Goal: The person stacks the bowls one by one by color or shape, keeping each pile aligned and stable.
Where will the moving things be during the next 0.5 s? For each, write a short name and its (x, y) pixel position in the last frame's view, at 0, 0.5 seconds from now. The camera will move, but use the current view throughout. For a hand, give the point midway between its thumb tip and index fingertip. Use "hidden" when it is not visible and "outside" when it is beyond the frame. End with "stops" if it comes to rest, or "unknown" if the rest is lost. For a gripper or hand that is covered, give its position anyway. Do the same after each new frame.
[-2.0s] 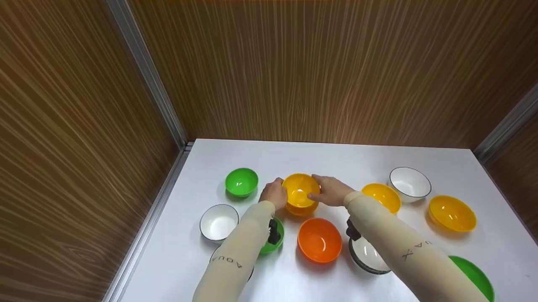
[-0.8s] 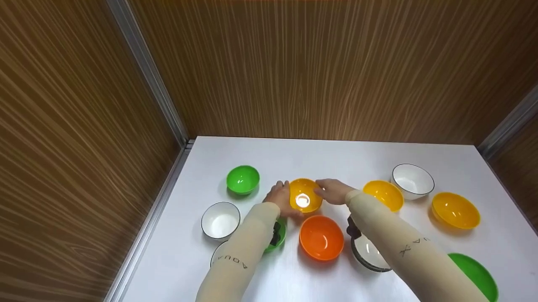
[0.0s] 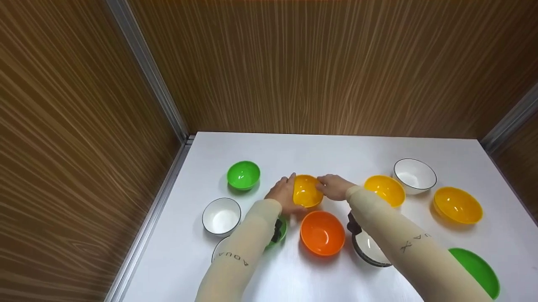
right hand: (321, 180) (344, 168)

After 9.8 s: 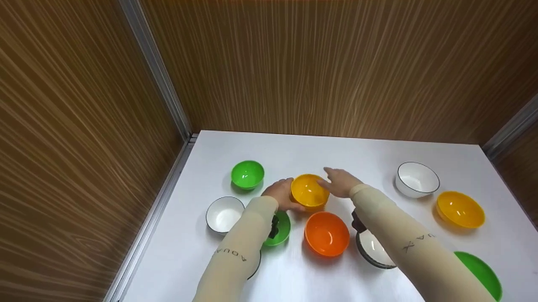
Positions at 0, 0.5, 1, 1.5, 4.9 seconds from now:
left hand: (307, 195) (307, 195) (306, 195) (307, 195) (316, 187)
right hand: (324, 174) (330, 184) stops

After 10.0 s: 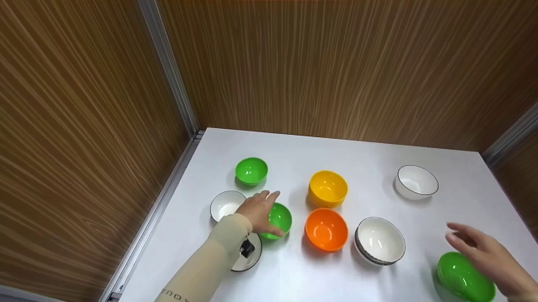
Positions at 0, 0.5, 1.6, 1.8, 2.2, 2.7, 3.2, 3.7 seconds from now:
green bowl: (277, 220) (277, 220) (283, 218) (286, 215) (289, 210) stops
green bowl: (464, 278) (464, 278) (457, 272) (457, 271) (457, 270) (460, 267) (453, 232) (415, 183)

